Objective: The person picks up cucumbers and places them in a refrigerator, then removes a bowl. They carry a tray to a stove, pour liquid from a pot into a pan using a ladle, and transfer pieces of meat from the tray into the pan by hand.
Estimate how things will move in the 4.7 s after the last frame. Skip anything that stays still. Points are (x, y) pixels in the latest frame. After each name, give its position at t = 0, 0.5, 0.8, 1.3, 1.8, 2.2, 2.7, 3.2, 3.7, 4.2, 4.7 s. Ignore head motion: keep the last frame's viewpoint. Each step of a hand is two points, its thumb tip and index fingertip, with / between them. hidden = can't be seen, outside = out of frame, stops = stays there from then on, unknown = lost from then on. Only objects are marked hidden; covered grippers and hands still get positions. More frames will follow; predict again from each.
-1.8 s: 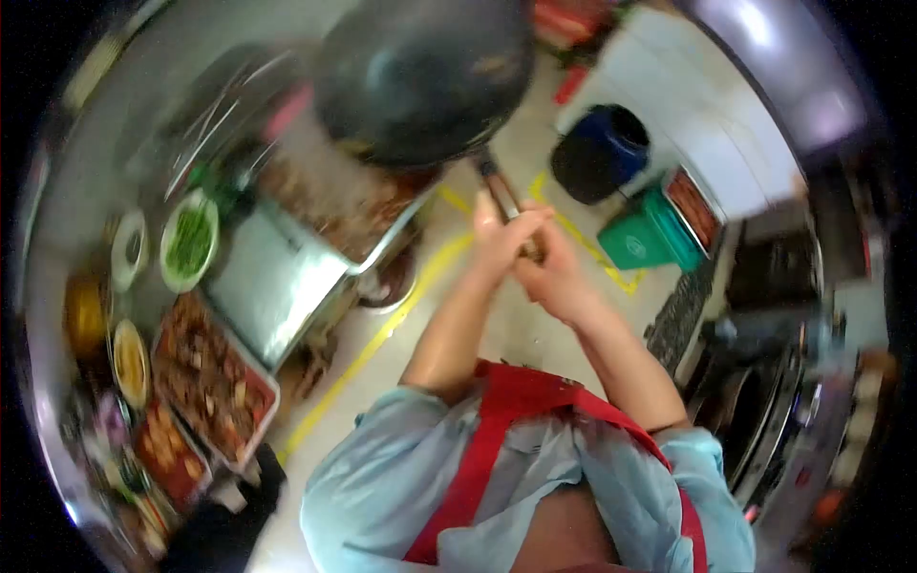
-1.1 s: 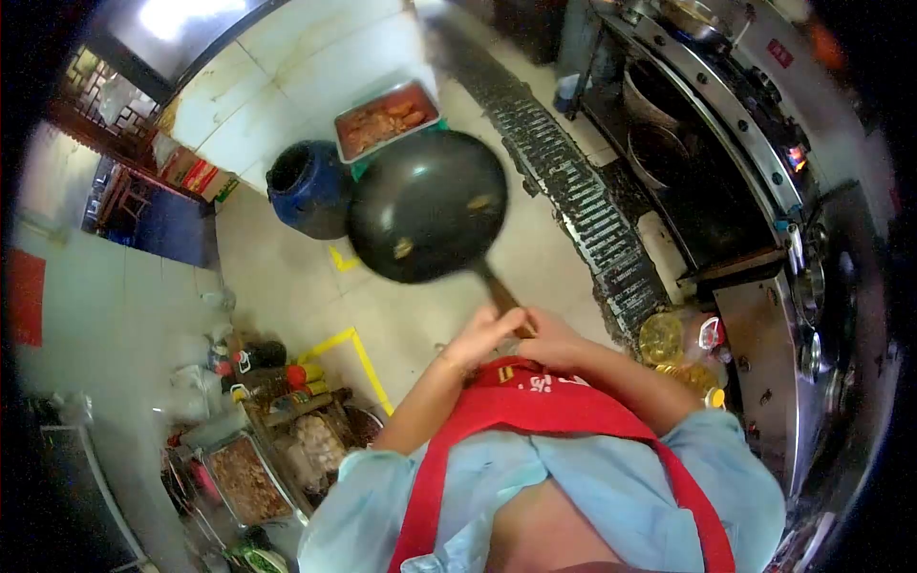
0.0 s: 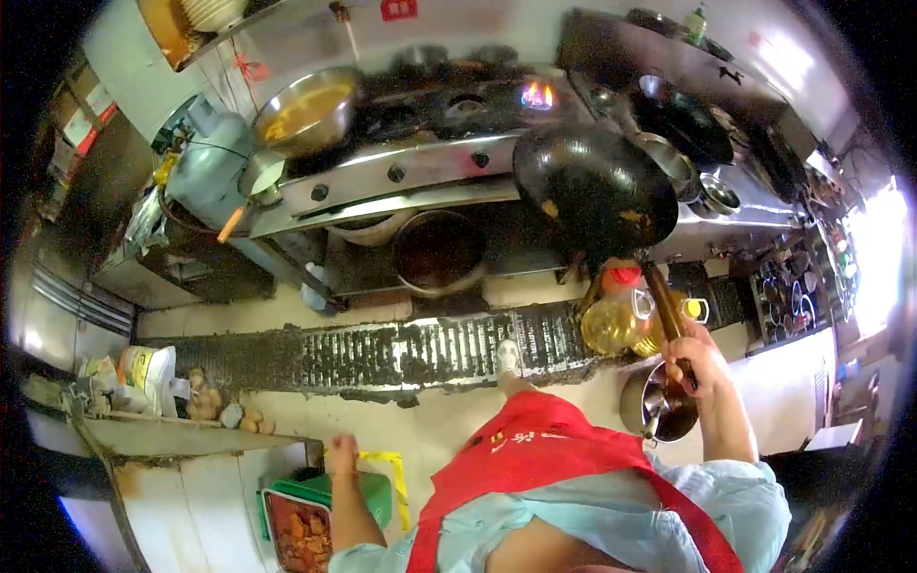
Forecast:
black wok with long handle: (595, 189) (490, 79) (458, 75) stops
left hand: (347, 436)/(347, 437) (403, 402)/(399, 407) (395, 411)/(392, 417) (319, 204)/(310, 198) (325, 192)/(315, 190) (322, 193)/(315, 198) (343, 281)/(346, 286) (336, 296)/(337, 300) (340, 349)/(340, 354) (406, 448)/(407, 453) (439, 518)/(444, 521)
right hand: (673, 350)/(665, 323) (560, 140)/(556, 138) (511, 122)/(509, 124) (543, 145)/(524, 151) (490, 191)/(487, 197) (491, 197)/(490, 204) (540, 307)/(543, 307) (514, 291)/(522, 294) (553, 287)/(558, 284) (567, 330)/(572, 326) (521, 308)/(529, 300)

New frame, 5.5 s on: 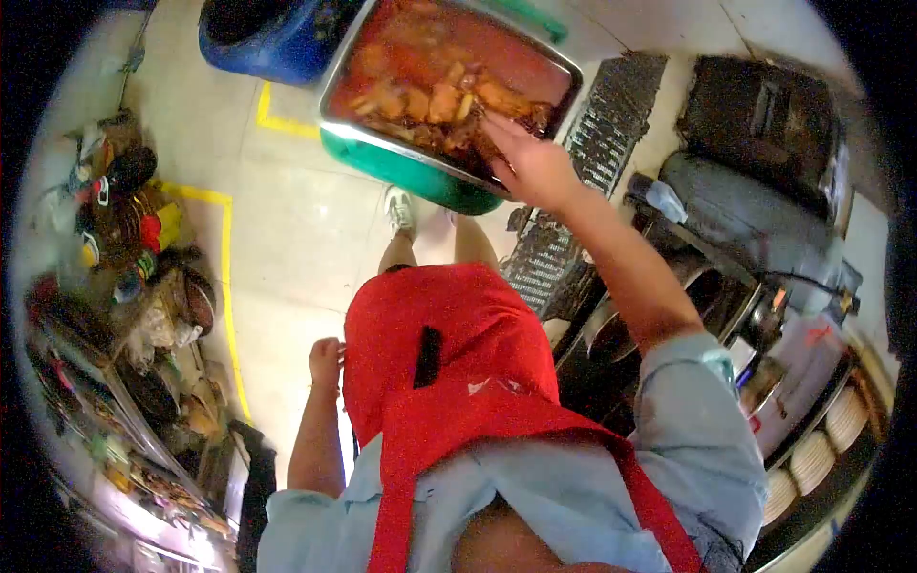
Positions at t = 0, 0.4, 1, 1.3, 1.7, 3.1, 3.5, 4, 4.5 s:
left hand: (334, 342)/(336, 340) (396, 373)/(395, 373) (440, 365)/(438, 365) (437, 359)/(438, 360) (429, 354)/(429, 357) (395, 301)/(395, 299) (375, 250)/(373, 245) (297, 140)/(298, 138) (333, 162)/(331, 162)
right hand: (503, 163)/(491, 125) (442, 84)/(435, 81) (432, 78)/(422, 71) (430, 72)/(412, 64) outside (540, 157)/(513, 136) (544, 166)/(526, 140) (501, 161)/(500, 135) (492, 186)/(505, 158)

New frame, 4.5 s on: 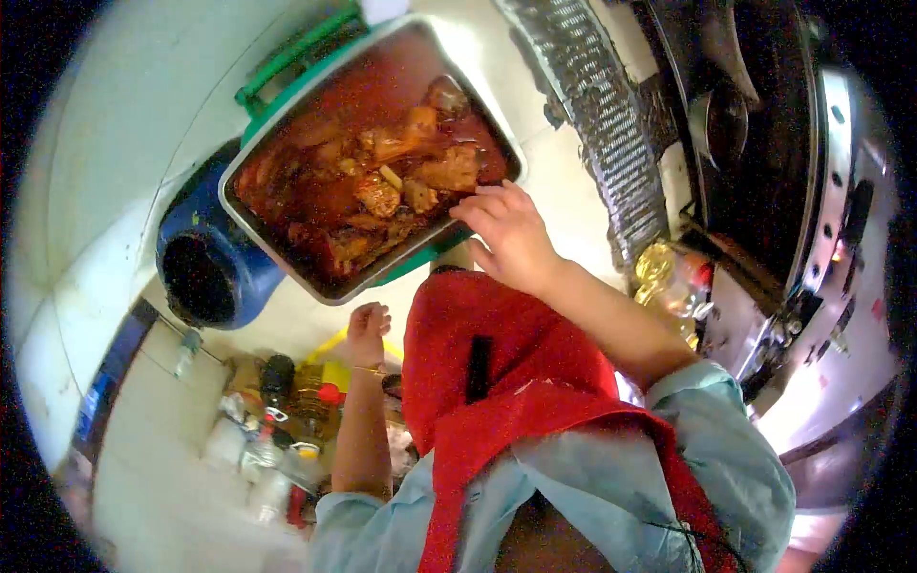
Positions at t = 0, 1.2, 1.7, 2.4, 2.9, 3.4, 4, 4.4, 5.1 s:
black wok with long handle: hidden (850, 182) (850, 182) (854, 251) (658, 281) (600, 285) (596, 271) stops
large steel ladle with pale handle: hidden (604, 333) (604, 333) (604, 333) (604, 333) (605, 339) (608, 354) (611, 345) (607, 320)
left hand: (376, 311)/(376, 306) (632, 326)/(628, 323) (856, 271)/(847, 267) (804, 349)/(804, 345) (632, 349)/(634, 346) (579, 315)/(580, 311) (574, 296)/(574, 291) stops
right hand: (481, 236)/(461, 211) (582, 422)/(594, 426) (612, 412)/(609, 410) (601, 424)/(597, 421) (614, 370)/(611, 370) (602, 352)/(599, 356) (605, 353)/(599, 355) (609, 343)/(602, 345) (600, 340)/(597, 342)

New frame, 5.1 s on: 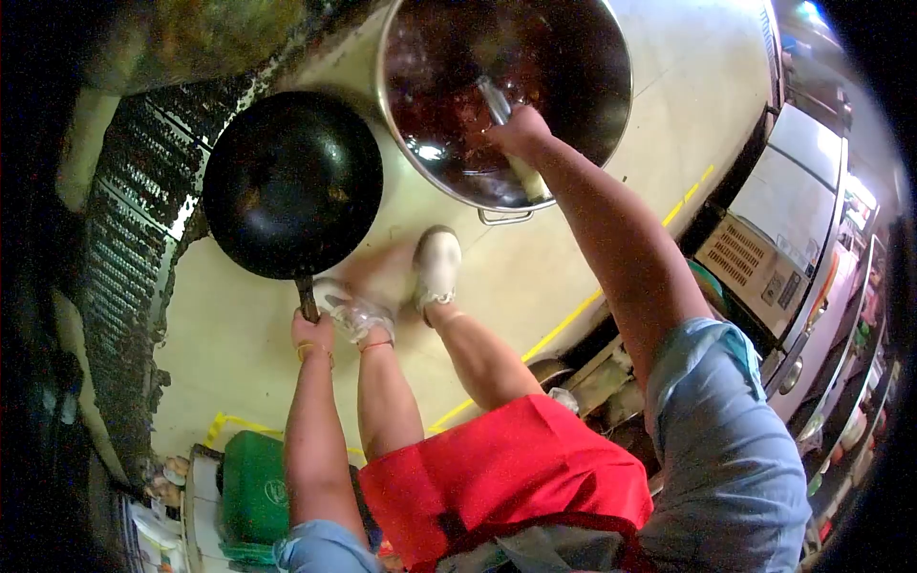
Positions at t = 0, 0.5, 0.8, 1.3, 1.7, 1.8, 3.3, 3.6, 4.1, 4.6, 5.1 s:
black wok with long handle: (292, 185) (289, 181) (294, 163) (274, 171) (291, 168) stops
large steel ladle with pale handle: (461, 50) (465, 44) (488, 64) (336, 174) (329, 141) (328, 137) (446, 105) (568, 59) (514, 54) (443, 54) (491, 53)
left hand: (323, 312)/(314, 313) (307, 316)/(298, 313) (298, 302)/(289, 298) (300, 305)/(286, 301) (303, 297)/(293, 293) (304, 297)/(294, 293) (310, 324)/(273, 303) (306, 317)/(269, 292) (322, 328)/(287, 303) (325, 329)/(291, 304) (319, 325)/(307, 315)
right hand: (489, 137)/(504, 130) (529, 180)/(525, 165) (550, 237)/(544, 210) (411, 317)/(407, 294) (374, 242)/(389, 229) (373, 238)/(389, 224) (479, 300)/(488, 271) (570, 168)/(582, 162) (503, 140)/(528, 134) (464, 148)/(466, 141) (530, 207)/(522, 191)

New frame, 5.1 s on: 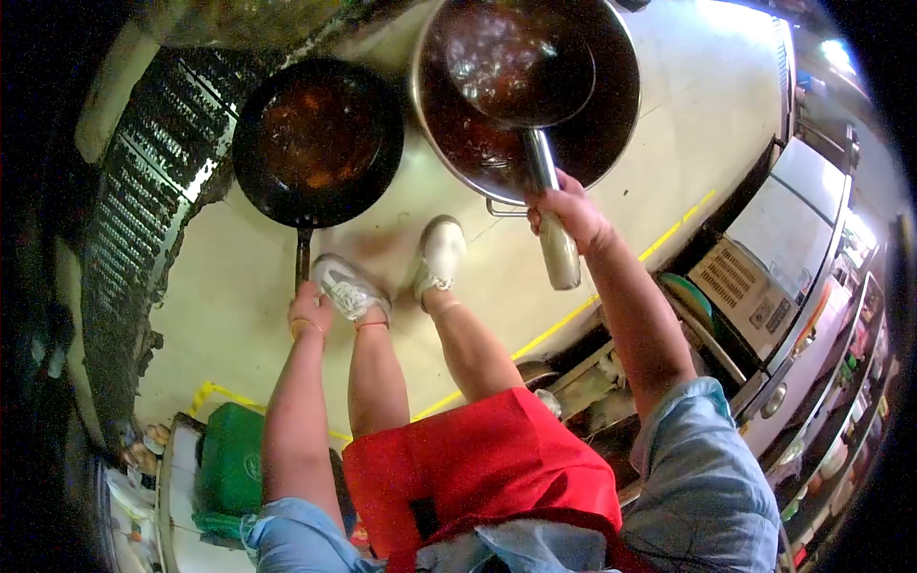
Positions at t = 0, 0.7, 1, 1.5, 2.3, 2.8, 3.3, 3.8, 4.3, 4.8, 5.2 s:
black wok with long handle: (318, 143) (318, 143) (318, 143) (318, 143) (310, 155) (313, 148) (318, 150) (317, 150) (319, 153) (297, 156) (167, 256)
large steel ladle with pale handle: (516, 60) (364, 157) (331, 150) (367, 119) (362, 154) (559, 71) (525, 69) (520, 75) stops
left hand: (323, 296)/(312, 285) (313, 306)/(311, 308) (307, 324)/(306, 326) (313, 320)/(294, 312) (308, 308)/(298, 298) (303, 285)/(289, 273) (305, 284)/(292, 274) (307, 279)/(292, 269) (332, 272)/(323, 268) (349, 279)/(339, 271) (333, 393)/(325, 373)
right hand: (536, 199)/(531, 184) (426, 311)/(424, 286) (382, 260)/(386, 248) (379, 233)/(395, 218) (429, 246)/(438, 213) (565, 168)/(584, 158) (531, 136)/(564, 132) (516, 113)/(549, 96) (307, 245)/(311, 251) (312, 254)/(319, 261) (272, 373)/(290, 375)

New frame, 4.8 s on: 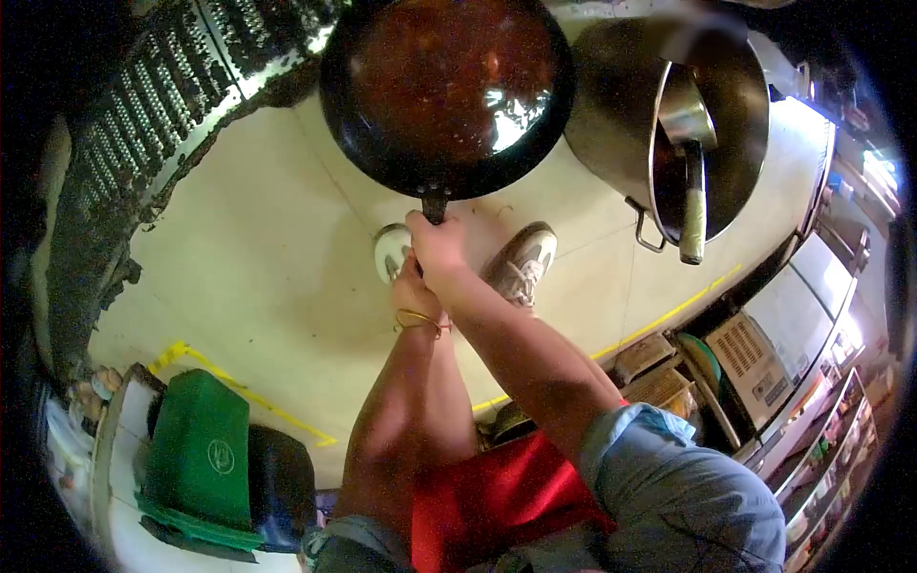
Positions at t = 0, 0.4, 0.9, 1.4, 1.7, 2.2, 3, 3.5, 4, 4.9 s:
black wok with long handle: (447, 83) (326, 72) hidden hidden hidden hidden hidden hidden hidden hidden
left hand: (442, 263)/(423, 250) (475, 433)/(446, 396) unknown
right hand: (412, 216)/(416, 229) (381, 394)/(401, 397) unknown

